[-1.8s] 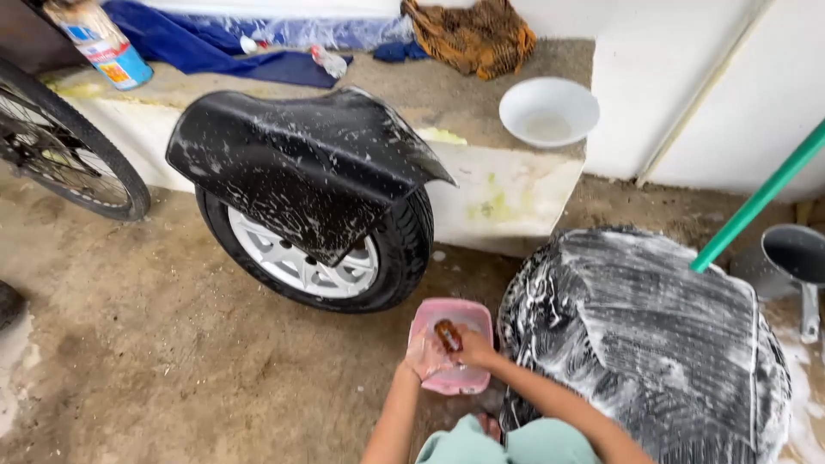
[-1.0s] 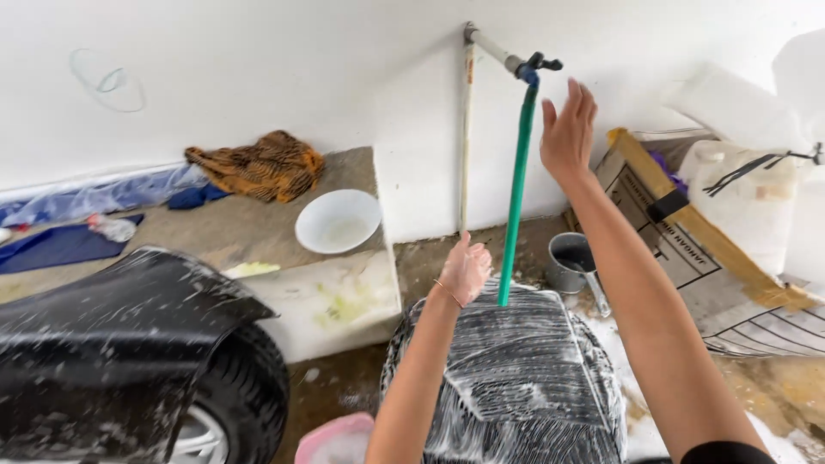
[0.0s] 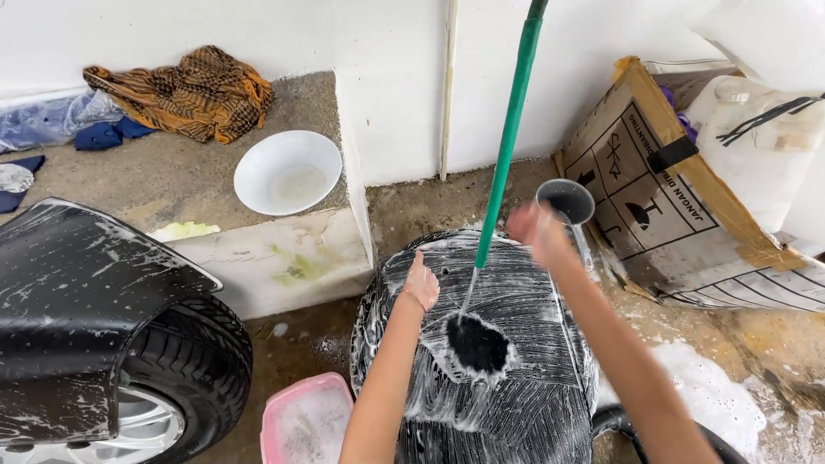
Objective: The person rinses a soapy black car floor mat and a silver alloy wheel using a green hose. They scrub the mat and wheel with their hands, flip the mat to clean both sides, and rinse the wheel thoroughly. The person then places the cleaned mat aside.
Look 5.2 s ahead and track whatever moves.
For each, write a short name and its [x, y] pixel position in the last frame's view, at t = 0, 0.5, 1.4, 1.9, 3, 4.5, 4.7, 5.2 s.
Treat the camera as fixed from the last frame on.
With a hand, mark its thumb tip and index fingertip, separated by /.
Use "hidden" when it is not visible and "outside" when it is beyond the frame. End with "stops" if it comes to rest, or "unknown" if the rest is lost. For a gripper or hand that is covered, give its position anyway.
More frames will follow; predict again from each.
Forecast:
black rubber car floor mat: [496, 354] [496, 354] [482, 345] [478, 353] [531, 411] [518, 413] [519, 407] [498, 380]
green hose: [508, 135] [508, 135] [508, 135] [508, 135] [508, 135] [527, 150] [522, 161] [496, 163]
left hand: [424, 298]/[428, 281] [438, 284]/[441, 277] [460, 304]/[448, 279] [410, 339]/[375, 326] [442, 385]/[422, 388] [438, 339]/[431, 322] [437, 329]/[431, 314] [439, 269]/[436, 257]
right hand: [541, 205]/[520, 213] [461, 283]/[468, 291] [485, 288]/[502, 266] [540, 351]/[574, 341] [467, 364]/[495, 343] [531, 238]/[542, 218] [517, 249]/[530, 229] [457, 244]/[475, 233]

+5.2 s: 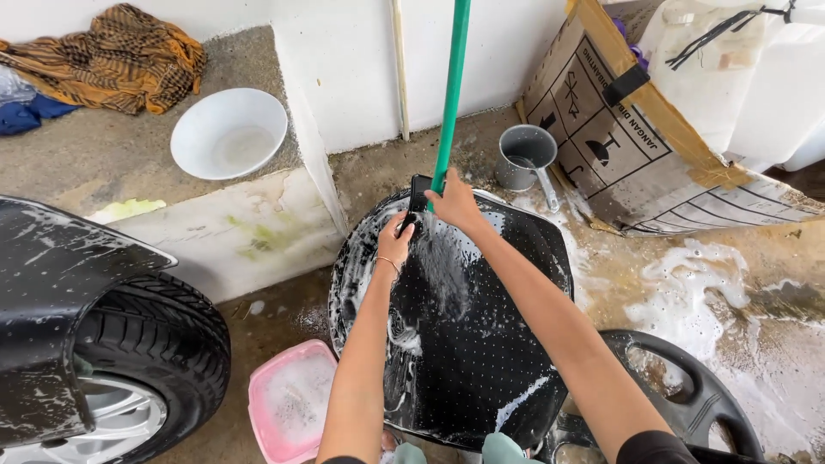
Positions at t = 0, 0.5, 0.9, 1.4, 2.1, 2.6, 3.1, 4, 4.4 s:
green hose: [452, 101] [439, 138] [457, 152] [448, 177] [499, 153] [464, 116] stops
left hand: [410, 225]/[406, 212] [430, 294]/[415, 272] [427, 339]/[416, 310] [389, 353]/[390, 335] [406, 306]/[389, 303] [428, 303]/[417, 282] [413, 299]/[399, 280] [404, 297]/[394, 283] [411, 285]/[401, 277]
right hand: [423, 193]/[440, 180] [418, 205]/[428, 202] [439, 213]/[448, 209] [423, 224]/[433, 221] [502, 207]/[518, 206] [442, 259]/[446, 245] [416, 249]/[437, 222] [408, 293]/[414, 261] [547, 279]/[576, 292]

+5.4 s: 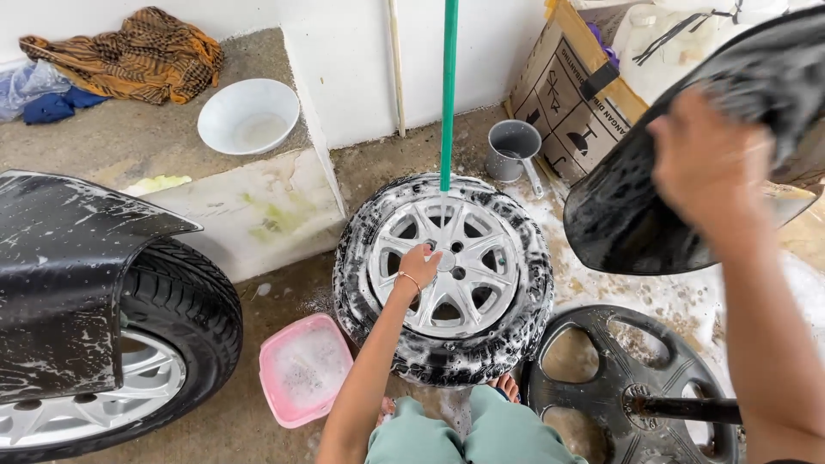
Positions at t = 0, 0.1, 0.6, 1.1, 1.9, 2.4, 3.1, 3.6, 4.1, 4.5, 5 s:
black rubber car floor mat: [703, 161] [643, 178] [499, 287] [487, 289] [479, 269] [476, 269] [481, 276] [555, 267] [681, 369] [665, 356] [600, 343]
green hose: [449, 93] [449, 93] [449, 93] [449, 93] [436, 69] [426, 86] [437, 106] [449, 101] stops
left hand: [440, 251]/[430, 248] [447, 249]/[438, 248] [453, 284]/[415, 270] [414, 308]/[395, 294] [403, 298]/[403, 293] [395, 296]/[389, 291] [418, 270]/[402, 273] [549, 293]/[559, 283] [766, 365]/[745, 334] [709, 348]/[658, 304] [574, 265]/[521, 229]
right hand: [667, 124]/[682, 129] [603, 196]/[595, 195] [464, 356]/[444, 340] [450, 246]/[456, 242] [412, 146]/[419, 148] [398, 143]/[404, 147] [423, 198]/[427, 191] [558, 263]/[541, 275] [748, 327]/[735, 351] [709, 331]/[747, 316] [542, 373]/[562, 365]

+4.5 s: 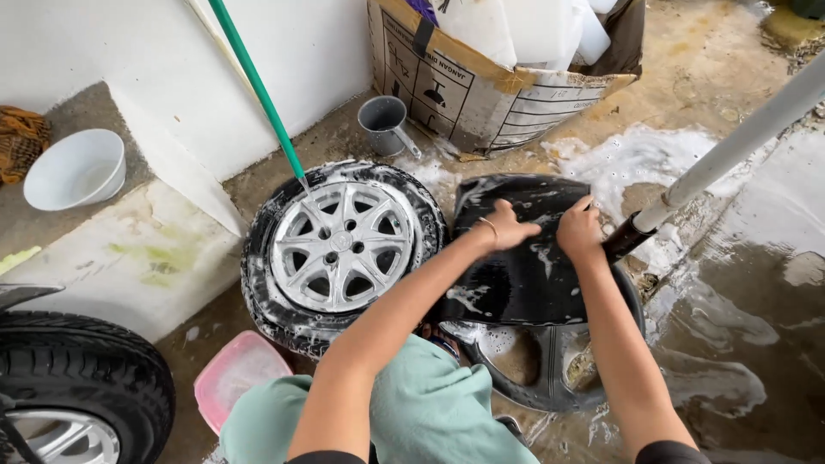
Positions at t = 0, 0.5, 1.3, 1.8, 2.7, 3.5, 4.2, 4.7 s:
black rubber car floor mat: [522, 251] [486, 263] [422, 227] stops
green hose: [258, 88] [258, 88] [247, 96] [237, 130] [264, 136] [301, 114] [285, 118] [266, 125]
left hand: [541, 230]/[506, 210] [410, 201]/[368, 188] [296, 231]/[297, 228] [280, 248]/[277, 237] [283, 264]/[285, 253] [302, 254]/[312, 251] stops
right hand: [570, 220]/[591, 196] [456, 312]/[475, 298] [253, 152]/[260, 148] [238, 169]/[244, 171] [274, 178]/[285, 178] [313, 140]/[318, 141] [292, 145]/[296, 148] [267, 159]/[270, 163]

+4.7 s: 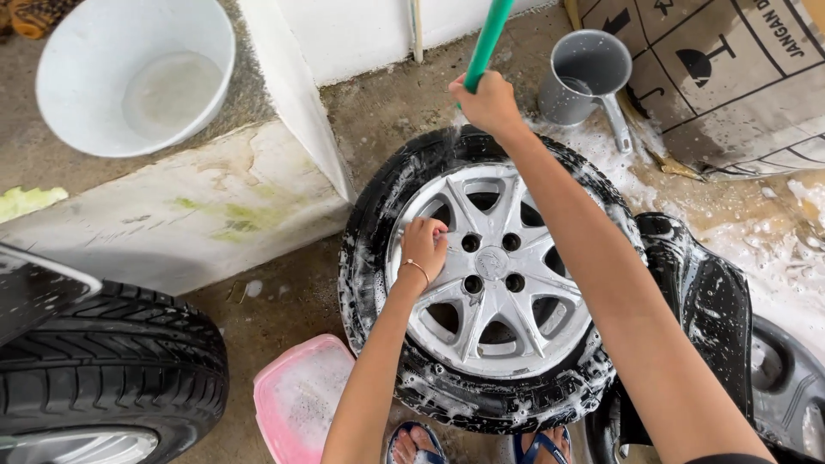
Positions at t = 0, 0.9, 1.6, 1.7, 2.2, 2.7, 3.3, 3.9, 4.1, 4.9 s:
green hose: [487, 41] [440, 94] [455, 119] [456, 125] [438, 127] [442, 124] [448, 123] [449, 124] [443, 121] [431, 105]
left hand: [440, 236]/[444, 235] [340, 261]/[339, 248] [340, 285]/[339, 275] [340, 287]/[337, 276] [342, 294]/[336, 281] [343, 294]/[336, 282] [352, 292]/[338, 273] [355, 291]/[339, 269] [358, 290]/[343, 269] [363, 276]/[352, 256]
right hand: [448, 93]/[447, 101] [379, 148]/[376, 168] [397, 180]/[393, 208] [405, 181]/[400, 208] [389, 180]/[384, 207] [393, 173]/[389, 200] [403, 173]/[394, 195] [404, 172]/[397, 188] [397, 171]/[388, 193] [391, 139]/[392, 168]

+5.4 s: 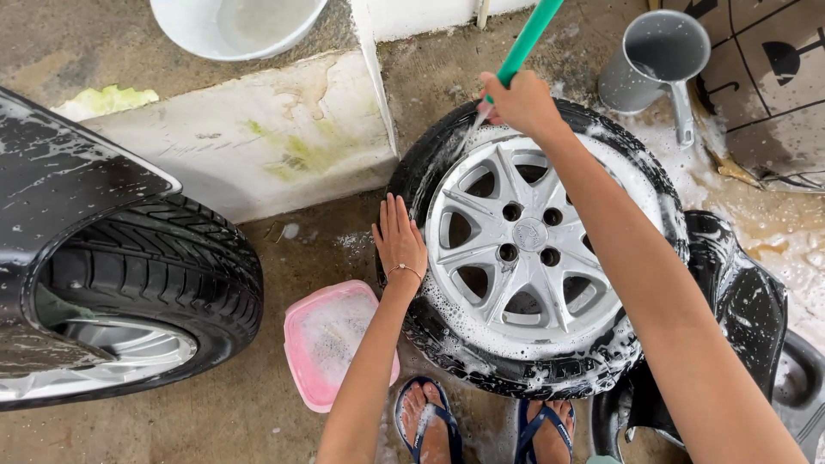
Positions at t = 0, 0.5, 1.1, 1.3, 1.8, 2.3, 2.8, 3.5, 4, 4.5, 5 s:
green hose: [523, 44] [529, 35] [531, 37] [544, 35] [563, 33] [539, 37] [539, 39] [552, 30] [530, 41] [528, 49] [549, 43]
right hand: [482, 76]/[480, 104] [488, 70]/[488, 98] [496, 74]/[491, 94] [514, 70]/[506, 92] [537, 65]/[529, 88] [505, 73]/[503, 82] [501, 81]/[495, 92] [513, 76]/[516, 93] [477, 93]/[470, 110] [465, 110]/[458, 127] [512, 78]/[508, 88]

